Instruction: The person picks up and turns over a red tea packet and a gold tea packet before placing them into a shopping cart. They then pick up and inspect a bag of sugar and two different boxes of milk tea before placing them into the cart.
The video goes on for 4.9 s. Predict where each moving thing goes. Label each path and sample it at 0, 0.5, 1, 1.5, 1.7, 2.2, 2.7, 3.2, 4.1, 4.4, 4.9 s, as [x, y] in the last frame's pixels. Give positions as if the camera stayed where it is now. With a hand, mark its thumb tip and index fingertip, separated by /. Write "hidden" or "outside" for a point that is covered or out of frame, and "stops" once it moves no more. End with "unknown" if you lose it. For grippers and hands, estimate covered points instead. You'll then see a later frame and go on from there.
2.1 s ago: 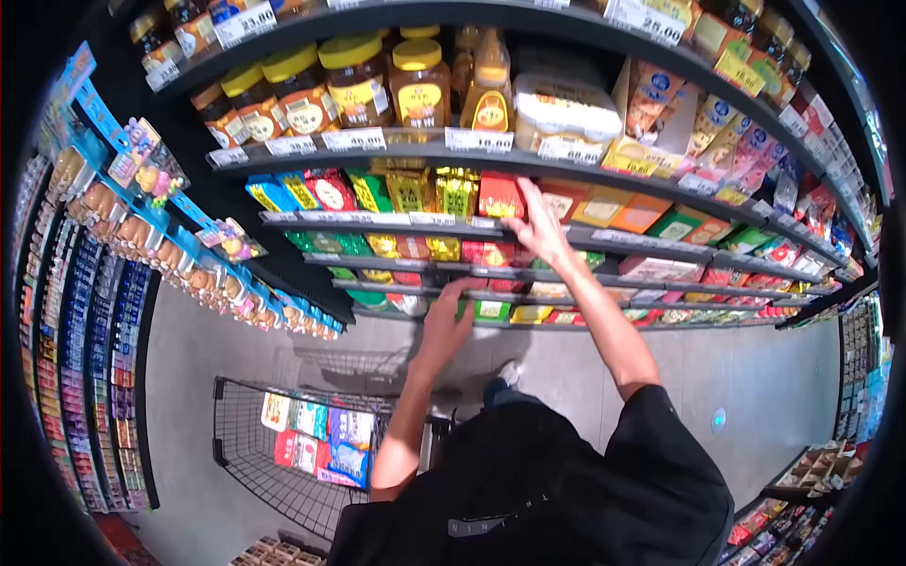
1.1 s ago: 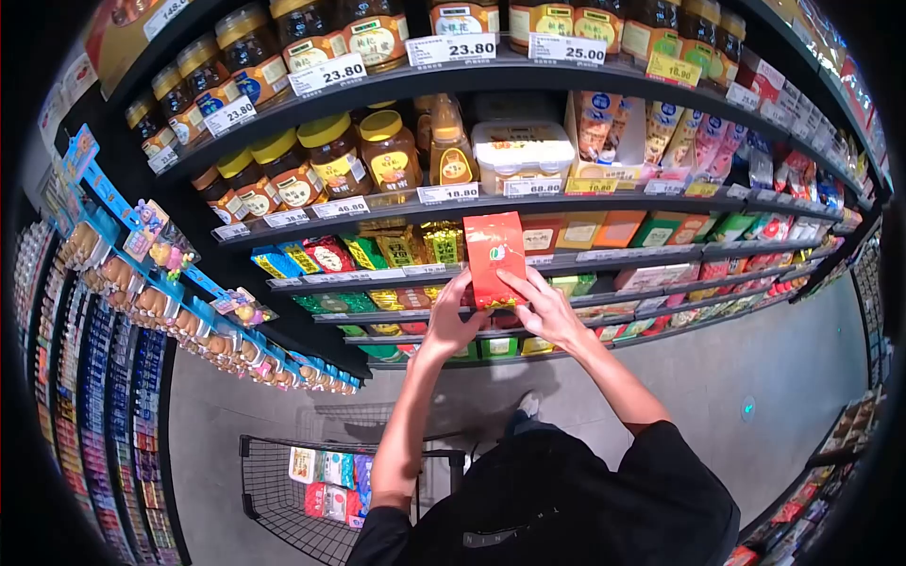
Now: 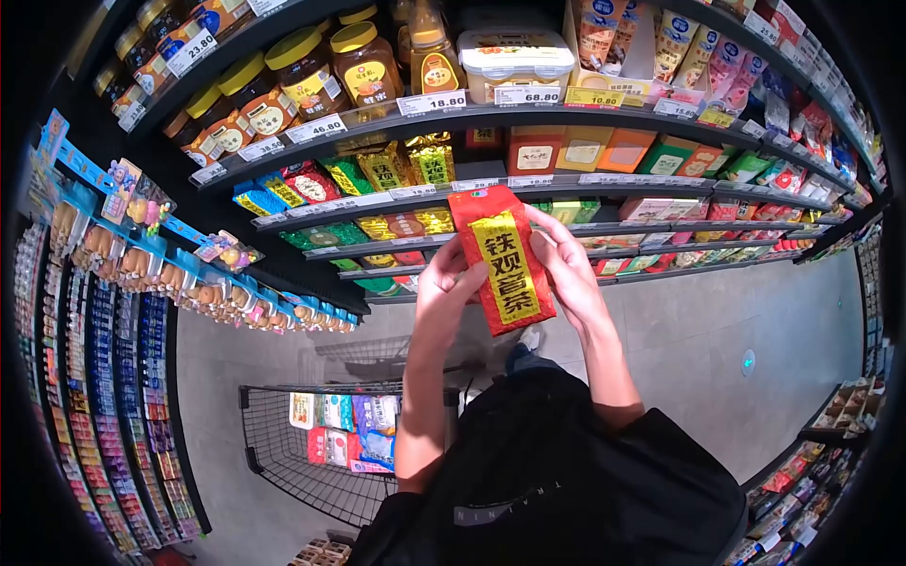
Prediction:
red tea packet: [503, 262] [504, 253] [535, 241] [536, 235] [532, 234] [526, 233] [483, 230] [432, 259] [376, 309] [300, 408] [294, 456]
left hand: [482, 264]/[474, 233] [482, 259]/[466, 222] [502, 266]/[481, 217] [508, 250]/[493, 210] [506, 249]/[491, 211] [487, 242]/[482, 209] [474, 268]/[451, 228] [430, 309]/[409, 259] [369, 362]/[344, 316] [320, 432]/[300, 408] [315, 451]/[299, 459]
right hand: [533, 239]/[521, 211] [531, 252]/[523, 210] [546, 237]/[510, 233] [540, 247]/[501, 254] [538, 247]/[499, 253] [542, 237]/[500, 239] [503, 250]/[511, 212] [455, 297]/[461, 253] [399, 332]/[397, 299] [332, 405]/[320, 376] [357, 455]/[340, 444]

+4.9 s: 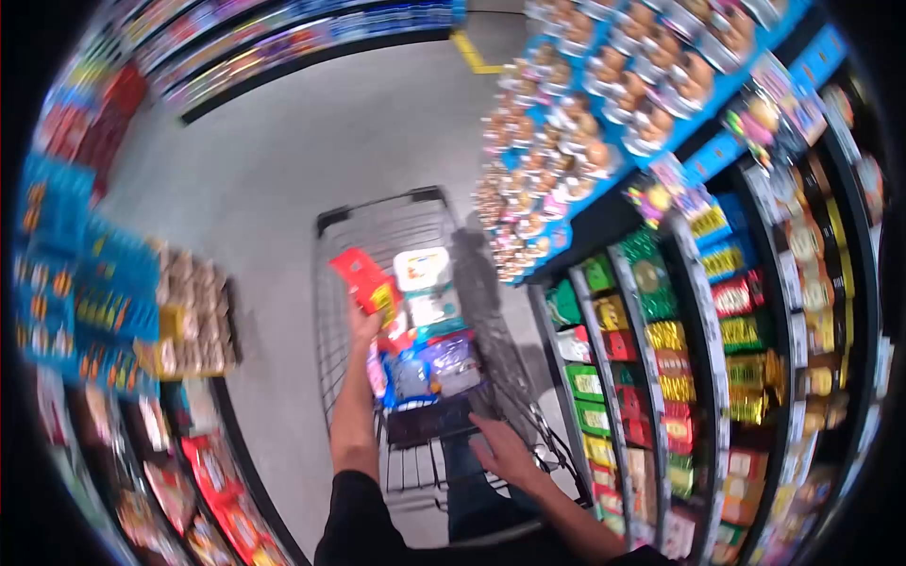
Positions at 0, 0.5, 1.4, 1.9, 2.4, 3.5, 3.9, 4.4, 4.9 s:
red tea packet: [368, 286] [446, 294] [459, 336] stops
left hand: [383, 310]/[358, 285] [431, 314]/[432, 289] [426, 358]/[425, 336] [537, 361]/[539, 348] [474, 339]/[478, 328] [594, 487]/[598, 473] [589, 489]/[592, 478] [597, 484]/[592, 479] [607, 504]/[605, 499]
right hand: [475, 436]/[478, 408] [486, 437]/[485, 422] [537, 477]/[540, 456] [566, 485]/[576, 472] [562, 486]/[571, 473] [593, 503]/[597, 487] [589, 532]/[604, 510] [631, 556]/[636, 547] [636, 546]/[634, 537]

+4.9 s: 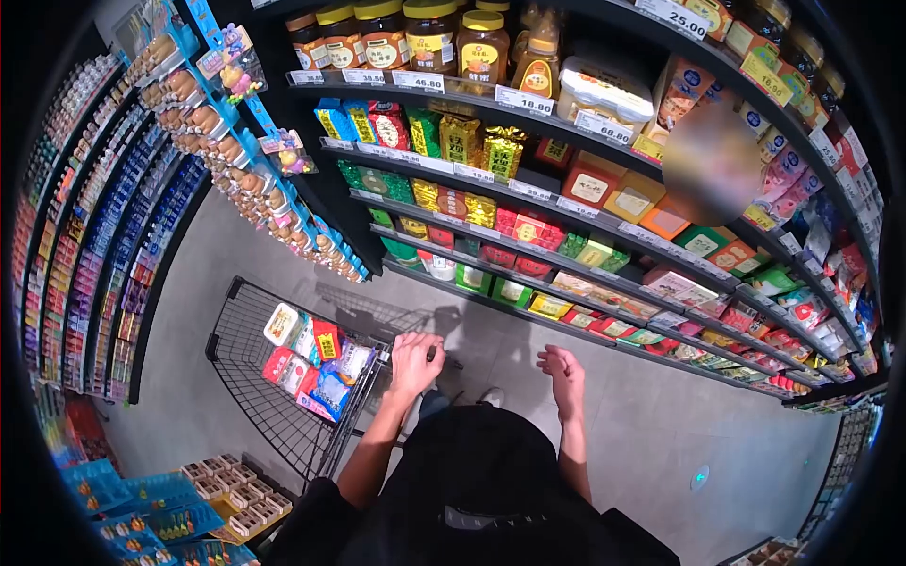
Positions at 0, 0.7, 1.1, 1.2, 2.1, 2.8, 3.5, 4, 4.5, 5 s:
gold tea packet: [501, 151] [501, 151] [504, 152] [505, 153] [522, 167] [521, 270] [488, 267] [501, 267] [424, 296] [260, 353]
left hand: [440, 347]/[438, 344] [479, 200]/[476, 188] [495, 155]/[484, 141] [496, 155]/[482, 141] [515, 159]/[506, 143] [500, 277]/[504, 250] [474, 265]/[522, 264] [482, 262]/[495, 251] [425, 306]/[424, 271] [272, 365]/[267, 353]
right hand: [552, 355]/[546, 348] [509, 170]/[526, 148] [507, 164]/[519, 141] [506, 164]/[522, 142] [534, 149]/[527, 158] [553, 271]/[538, 265] [570, 296]/[552, 281] [509, 302]/[532, 260] [466, 301]/[468, 274] [280, 348]/[279, 338]

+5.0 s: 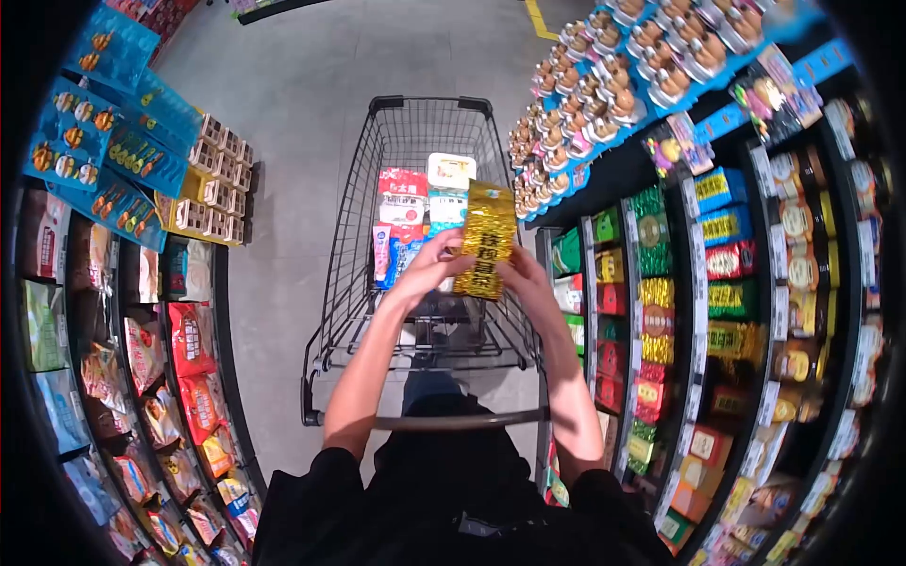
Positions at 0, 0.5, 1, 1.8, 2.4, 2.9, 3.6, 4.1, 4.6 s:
gold tea packet: [486, 243] [431, 234] [455, 236] [462, 265] [496, 275] [484, 280] stops
left hand: [473, 261]/[473, 234] [426, 232]/[423, 224] [428, 242]/[441, 225] [443, 260]/[447, 249] [519, 309]/[525, 296] [553, 381]/[572, 369] [580, 438]/[585, 430] [584, 428]/[587, 422] [587, 432]/[589, 427]
right hand: [501, 263]/[500, 243] [440, 227]/[441, 225] [437, 243]/[451, 235] [461, 279]/[462, 275] [589, 394]/[595, 376] [570, 428]/[579, 410] [590, 509]/[595, 503] [597, 506]/[601, 500] [606, 485]/[610, 479]

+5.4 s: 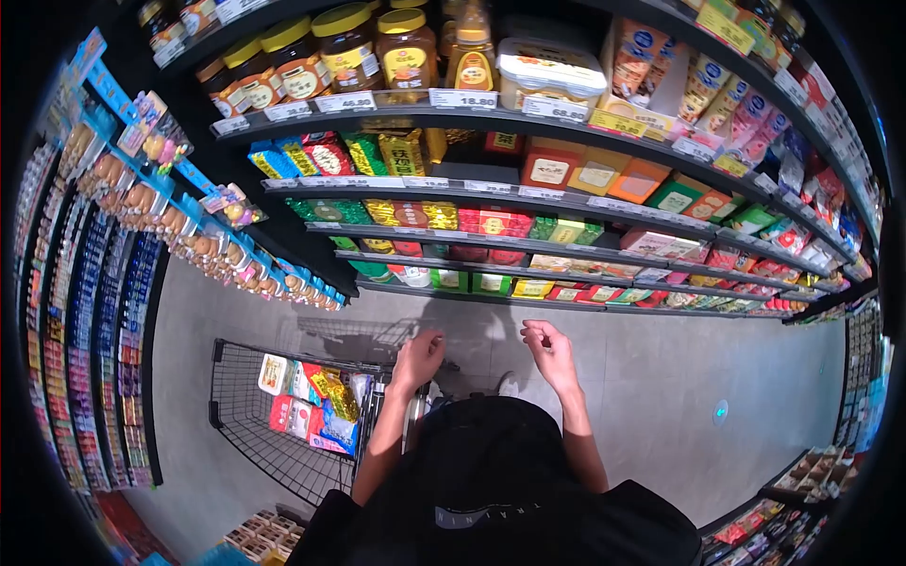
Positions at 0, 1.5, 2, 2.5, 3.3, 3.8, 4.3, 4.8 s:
left hand: [441, 344]/[440, 336] [431, 338]/[429, 328] [420, 336]/[420, 329] [410, 336]/[410, 332] stops
right hand: [531, 332]/[526, 324] [522, 345]/[519, 336] [538, 350]/[534, 342] [552, 366]/[547, 357] [520, 391]/[516, 384] [498, 411]/[492, 404] [508, 418]/[506, 409] [498, 415]/[495, 405]

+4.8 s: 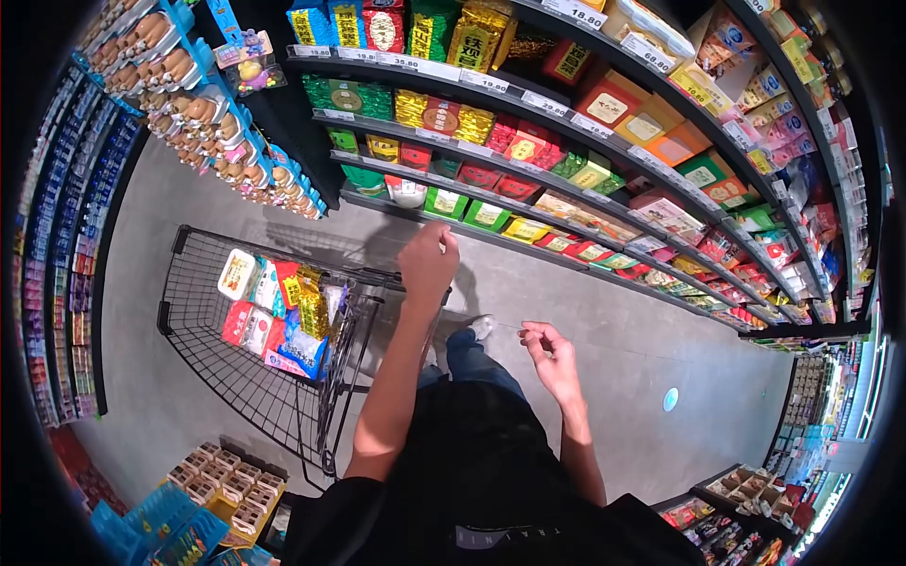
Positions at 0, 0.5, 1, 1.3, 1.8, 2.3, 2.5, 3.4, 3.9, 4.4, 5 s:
black wire shopping cart: [263, 330] [263, 330] [263, 330] [263, 330] [266, 314] [285, 338] [293, 349] [332, 358] [326, 358] [327, 350] [326, 347]
left hand: [446, 235]/[445, 231] [449, 237]/[448, 230] [448, 236]/[449, 229] [446, 235]/[449, 231] [434, 354]/[416, 321] [474, 356]/[455, 371] [487, 367]/[468, 384] [531, 376]/[505, 386] [538, 361]/[514, 354] [545, 350]/[519, 339] [547, 311]/[541, 310]
right hand: [530, 336]/[525, 325] [528, 341]/[524, 331] [518, 246]/[512, 235] [489, 290]/[483, 283] [560, 305]/[554, 296] [640, 285]/[630, 279] [650, 288]/[641, 282] [620, 303]/[609, 299] [599, 288]/[589, 284] [603, 279]/[594, 276] [585, 301]/[576, 294]

